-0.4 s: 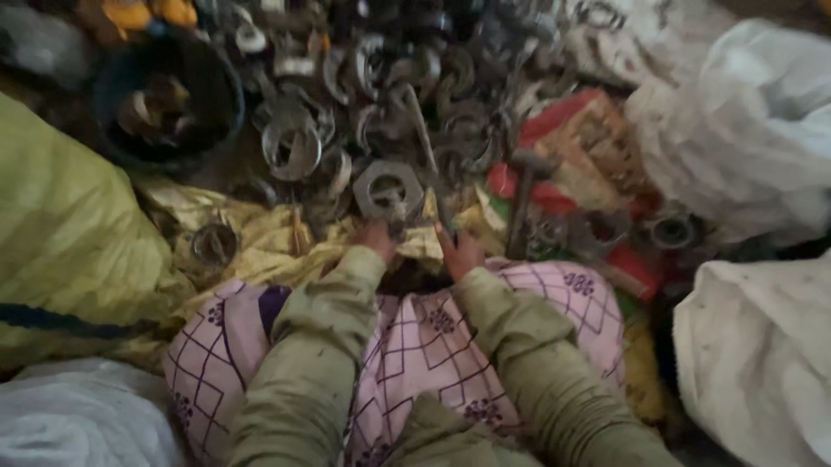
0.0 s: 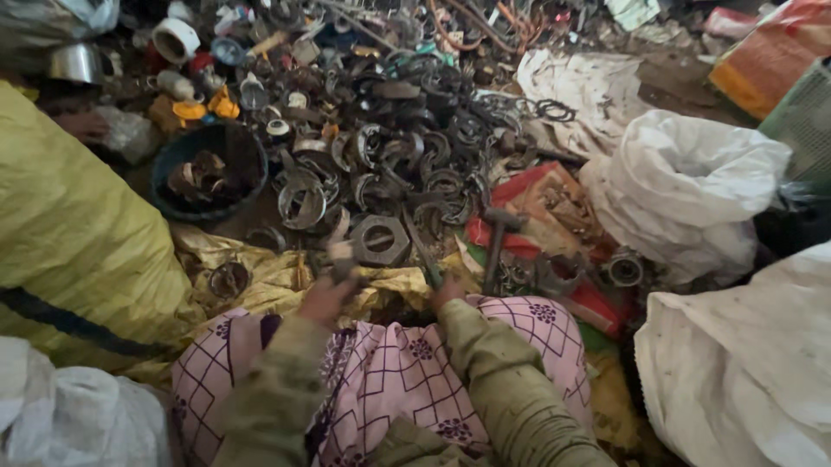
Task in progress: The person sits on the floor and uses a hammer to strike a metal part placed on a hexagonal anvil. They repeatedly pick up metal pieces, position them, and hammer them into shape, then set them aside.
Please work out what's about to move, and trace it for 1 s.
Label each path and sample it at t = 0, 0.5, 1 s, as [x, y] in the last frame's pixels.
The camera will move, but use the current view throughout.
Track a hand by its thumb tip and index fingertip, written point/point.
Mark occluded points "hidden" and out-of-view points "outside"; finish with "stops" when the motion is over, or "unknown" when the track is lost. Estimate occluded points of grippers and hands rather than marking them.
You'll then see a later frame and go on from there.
small dark metal piece: [340, 263] [251, 295] [270, 285]
left hand: [355, 275]/[356, 275] [275, 310]/[261, 278] [278, 276]/[280, 268]
right hand: [423, 278]/[439, 261] [504, 266]/[531, 267] [528, 260]/[535, 260]

